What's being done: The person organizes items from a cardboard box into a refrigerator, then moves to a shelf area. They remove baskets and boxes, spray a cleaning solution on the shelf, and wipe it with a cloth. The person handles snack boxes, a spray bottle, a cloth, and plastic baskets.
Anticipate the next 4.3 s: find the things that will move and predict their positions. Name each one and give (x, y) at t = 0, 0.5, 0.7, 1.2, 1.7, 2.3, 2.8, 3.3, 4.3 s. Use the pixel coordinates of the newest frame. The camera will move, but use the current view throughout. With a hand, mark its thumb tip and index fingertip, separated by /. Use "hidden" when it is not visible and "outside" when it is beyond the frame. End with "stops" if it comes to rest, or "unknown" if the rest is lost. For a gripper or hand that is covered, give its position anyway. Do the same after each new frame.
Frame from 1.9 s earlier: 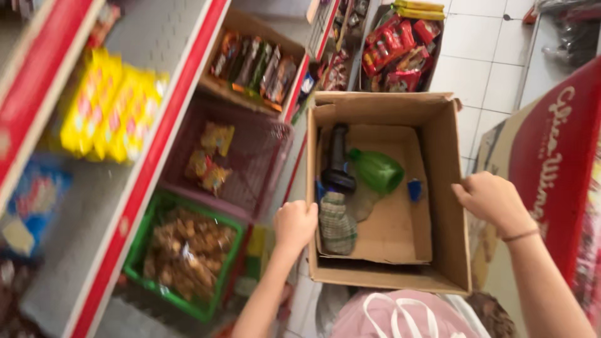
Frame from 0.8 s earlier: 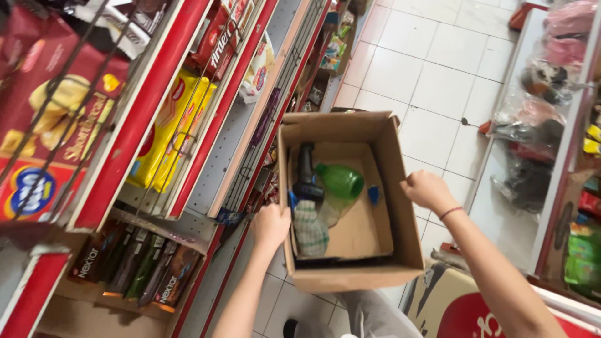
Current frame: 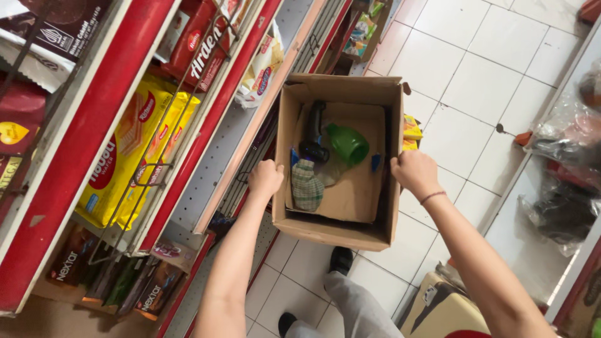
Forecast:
large brown cardboard box: (340, 161) (366, 149) (367, 151) (373, 136) (360, 123) stops
shallow cardboard tray with blue sides: (340, 161) (360, 154) (361, 155) (369, 143) (352, 128) stops
black barcode scanner: (314, 134) (340, 120) (343, 123) (348, 107) (337, 94) stops
green spray bottle: (347, 144) (372, 139) (373, 142) (377, 128) (362, 114) stops
green checked cloth: (306, 185) (317, 166) (315, 165) (322, 152) (309, 145) stops
left hand: (283, 165)/(275, 170) (302, 133)/(293, 140) (300, 132)/(292, 137) (301, 140)/(283, 122) (320, 215)/(303, 198) (297, 276)/(278, 260) outside outside outside
right hand: (395, 159)/(404, 168) (424, 163)/(432, 176) (415, 170)/(422, 183) (416, 155)/(424, 170) (402, 162)/(413, 150) (358, 188)/(358, 173) outside outside outside

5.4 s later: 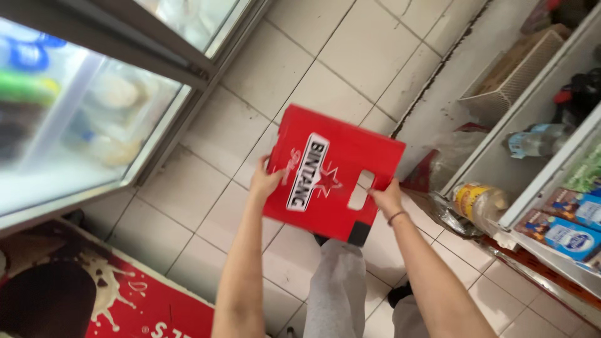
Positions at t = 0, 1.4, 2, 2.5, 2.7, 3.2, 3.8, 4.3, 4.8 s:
red Bintang crate: (333, 176) (482, 327) outside outside outside outside outside outside outside
left hand: (285, 170)/(269, 153) (419, 320)/(392, 290) outside/(523, 303) outside outside outside/(593, 335) outside/(574, 303) (594, 320)/(567, 298) outside
right hand: (368, 188)/(383, 175) outside/(567, 317) outside outside outside outside outside outside outside

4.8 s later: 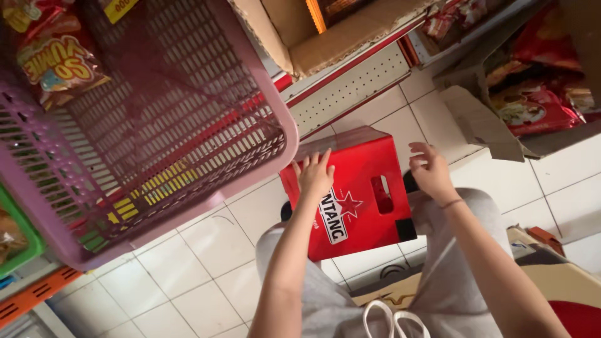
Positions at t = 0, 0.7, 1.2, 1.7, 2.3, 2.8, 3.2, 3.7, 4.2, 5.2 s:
large brown cardboard box: (584, 38) (584, 38) outside outside outside outside outside outside (587, 67) (448, 117)
shallow cardboard tray with blue sides: hidden hidden outside outside outside outside outside outside outside (419, 255)
black barcode scanner: hidden hidden outside outside outside outside outside outside outside (433, 173)
green spray bottle: hidden hidden outside outside outside outside outside outside outside (458, 235)
green checked cloth: hidden hidden outside outside outside outside outside outside (515, 113) (282, 199)
red Bintang crate: (349, 194) (348, 235) (348, 235) (348, 235) (348, 235) (348, 235) (348, 235) (348, 235) hidden hidden
left hand: (332, 165)/(327, 146) (350, 211)/(347, 204) (482, 147)/(461, 147) outside outside (589, 75)/(585, 92) outside outside (460, 295)/(444, 329) outside
right hand: (415, 161)/(411, 146) (490, 165)/(505, 142) outside outside outside outside outside outside outside outside

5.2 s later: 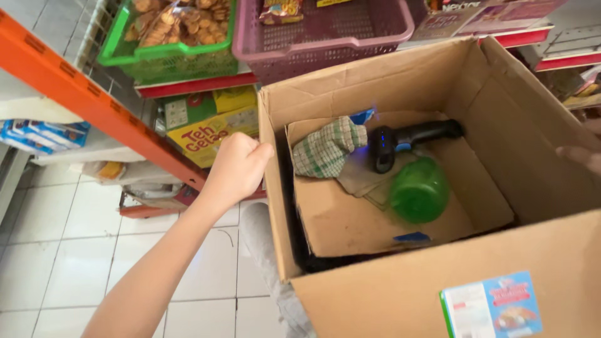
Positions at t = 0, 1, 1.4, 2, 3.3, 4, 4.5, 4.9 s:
large brown cardboard box: (432, 188) (399, 207) (399, 232) (360, 236) (351, 223) (350, 217) (356, 209) (357, 192)
shallow cardboard tray with blue sides: (394, 186) (380, 193) (383, 227) (348, 216) (345, 181) (343, 181) (348, 189) (350, 190)
black barcode scanner: (408, 140) (407, 162) (411, 183) (382, 180) (365, 167) (365, 168) (366, 174) (368, 174)
green spray bottle: (419, 190) (400, 210) (409, 238) (379, 232) (370, 213) (372, 213) (376, 213) (379, 212)
green checked cloth: (327, 147) (334, 160) (329, 194) (331, 239) (336, 214) (338, 214) (342, 219) (344, 218)
left hand: (267, 146)/(251, 166) (276, 166)/(266, 179) (316, 167)/(306, 130) (298, 155)/(302, 148) (319, 143)/(317, 144) (316, 221)/(310, 196) (326, 263)/(314, 241) (321, 248)/(313, 241)
right hand: (536, 137)/(542, 136) (519, 227)/(539, 242) (538, 280)/(550, 270) (467, 275)/(475, 269) (423, 208)/(427, 202) (424, 205)/(432, 213) (428, 195)/(436, 197) (427, 195)/(435, 196)

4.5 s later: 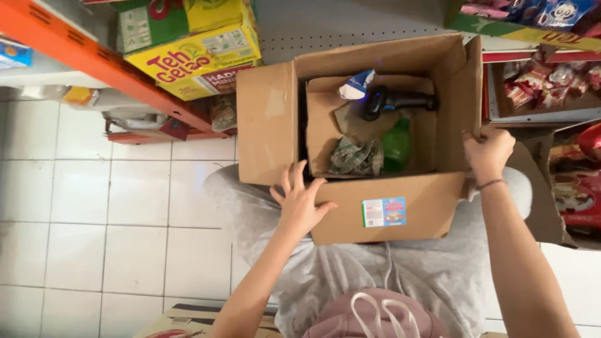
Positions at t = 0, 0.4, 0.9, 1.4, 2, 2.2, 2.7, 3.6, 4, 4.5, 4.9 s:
large brown cardboard box: (371, 136) (375, 118) (373, 131) (376, 125) stops
shallow cardboard tray with blue sides: (371, 127) (373, 127) (374, 133) (373, 114) stops
black barcode scanner: (394, 101) (397, 101) (399, 108) (400, 95) (380, 105) (378, 117) (390, 112) (395, 111) (412, 135) hidden outside
green spray bottle: (395, 146) (398, 144) (397, 155) (389, 152) (389, 152) (389, 152) (389, 152) (373, 153) (396, 116) hidden outside
green checked cloth: (357, 157) (359, 158) (365, 161) (356, 119) (352, 118) (346, 127) (335, 118) (340, 119) (346, 96) hidden outside
left hand: (334, 209)/(322, 184) (329, 191)/(321, 184) (363, 176)/(355, 158) (350, 143)/(334, 113) (346, 129)/(340, 114) (344, 135)/(331, 119) (335, 132)/(324, 119) (337, 141)/(325, 128) (320, 148)/(326, 111) unknown
right hand: (466, 131)/(476, 134) (466, 131)/(475, 132) (467, 152)/(475, 147) (419, 137)/(425, 119) (398, 126)/(392, 93) (394, 128)/(391, 102) (384, 131)/(408, 119) (392, 132)/(388, 123) (416, 159)/(415, 121) unknown

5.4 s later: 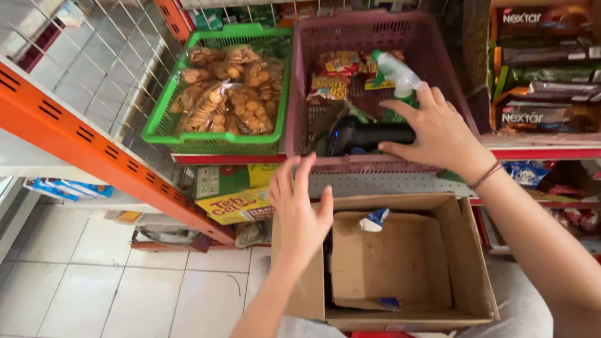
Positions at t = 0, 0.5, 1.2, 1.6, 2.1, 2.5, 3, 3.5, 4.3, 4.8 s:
shallow cardboard tray with blue sides: (392, 261) (384, 252) (364, 257) (362, 274) (276, 290) (137, 315) (41, 207) (78, 128) (49, 134) (49, 134)
black barcode scanner: (368, 135) (354, 128) stops
green spray bottle: (399, 108) (415, 123) stops
left hand: (326, 191)/(310, 159) (352, 272)/(335, 245) (325, 280)/(324, 253) (280, 317)/(275, 287) outside outside (22, 308)/outside (24, 181)/outside (122, 195)/(80, 190) (306, 279)/(290, 258)
right hand: (384, 149)/(384, 103) (438, 185)/(450, 166) (458, 289)/(465, 274) (454, 295)/(451, 267) (355, 273)/(346, 257) (254, 266)/(244, 241) (110, 273)/(86, 236) (99, 225)/(80, 188) (187, 237)/(175, 215) (378, 269)/(374, 254)

